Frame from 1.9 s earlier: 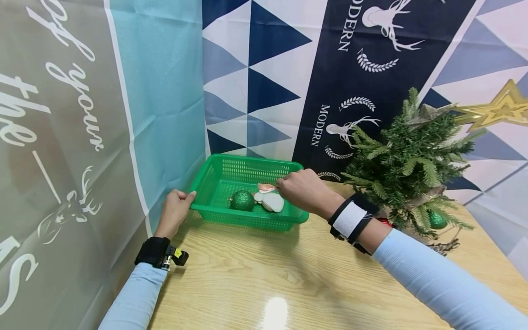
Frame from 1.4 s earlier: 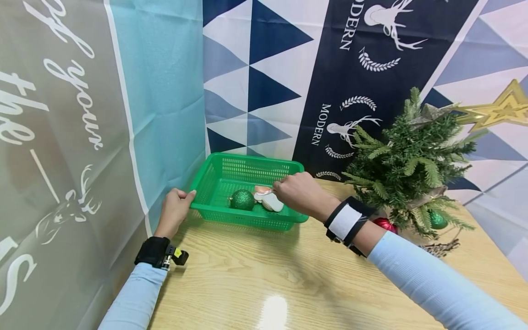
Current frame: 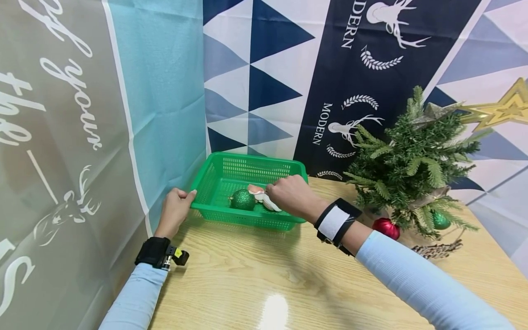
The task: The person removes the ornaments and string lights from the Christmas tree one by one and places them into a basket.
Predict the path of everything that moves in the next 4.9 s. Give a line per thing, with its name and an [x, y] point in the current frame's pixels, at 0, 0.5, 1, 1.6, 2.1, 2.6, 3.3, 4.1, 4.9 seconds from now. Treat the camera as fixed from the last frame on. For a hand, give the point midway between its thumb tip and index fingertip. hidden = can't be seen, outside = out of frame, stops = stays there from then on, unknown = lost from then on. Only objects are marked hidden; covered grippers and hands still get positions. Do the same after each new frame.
red ball ornament: [386, 229] [386, 229] [386, 229] [386, 229] [386, 229] [388, 222] [372, 220] [346, 209] [334, 207]
right hand: [285, 195] [294, 196] [352, 215] [424, 219] [419, 213] [424, 204] [397, 198] [369, 189] [351, 183]

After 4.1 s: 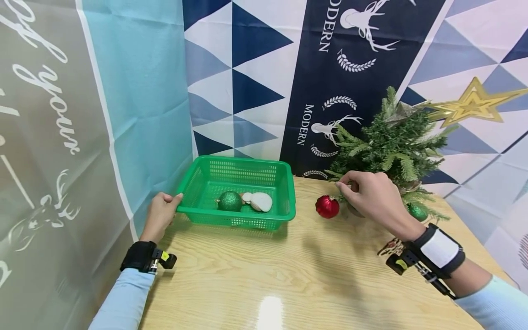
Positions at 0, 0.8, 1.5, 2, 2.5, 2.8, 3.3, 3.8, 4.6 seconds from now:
red ball ornament: [328, 206] [316, 205] [308, 203] [304, 205] [299, 206] [294, 205] [290, 205] [283, 206] [275, 206]
right hand: [347, 186] [331, 181] [324, 181] [319, 182] [313, 183] [309, 182] [303, 182] [295, 184] [285, 184]

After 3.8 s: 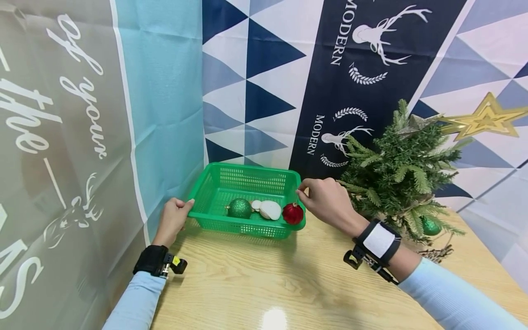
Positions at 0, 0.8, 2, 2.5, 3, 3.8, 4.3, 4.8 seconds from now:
red ball ornament: [293, 214] [285, 214] [273, 212] [266, 211] [263, 217] stops
Merry Christmas sign: [435, 254] [435, 254] [435, 254] [435, 254] [435, 254] [435, 254] [435, 254] [457, 259]
right hand: [307, 192] [296, 192] [282, 194] [274, 197] [284, 203] [488, 232] [462, 237] [481, 236]

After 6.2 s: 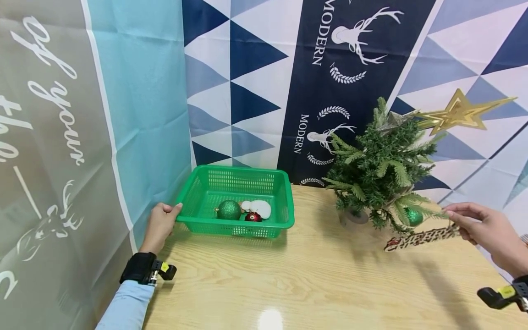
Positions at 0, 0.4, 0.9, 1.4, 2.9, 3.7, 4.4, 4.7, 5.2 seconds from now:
Merry Christmas sign: [423, 238] [424, 251] [426, 266] [451, 278] [409, 274] [368, 246] [350, 236] [341, 229] [344, 231]
right hand: [454, 213] [454, 215] [455, 228] [460, 241] [422, 221] [391, 203] [373, 193] [371, 191] [363, 188]

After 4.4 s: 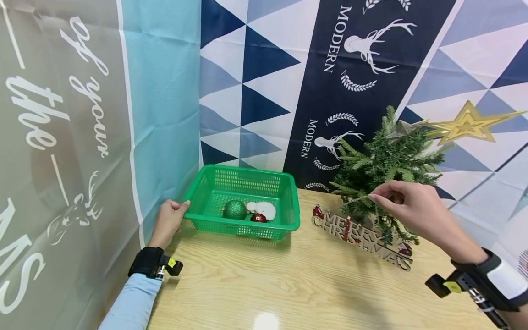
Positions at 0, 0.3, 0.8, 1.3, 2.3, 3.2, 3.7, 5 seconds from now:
Merry Christmas sign: [362, 237] [352, 230] [356, 232] [346, 225] [320, 223] [300, 218] [285, 215] [261, 214]
right hand: [381, 198] [379, 196] [372, 193] [362, 189] [341, 189] [317, 186] [304, 185] [277, 182]

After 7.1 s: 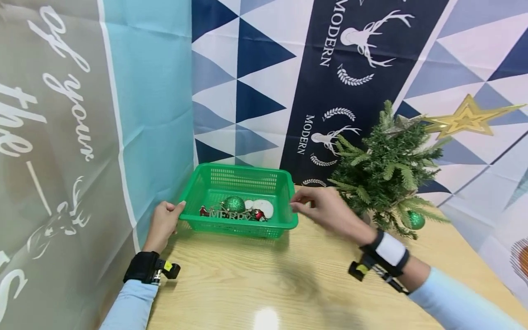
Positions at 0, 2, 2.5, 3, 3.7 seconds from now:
gold star tree topper: [467, 118] hidden [435, 132] [401, 146] [383, 153]

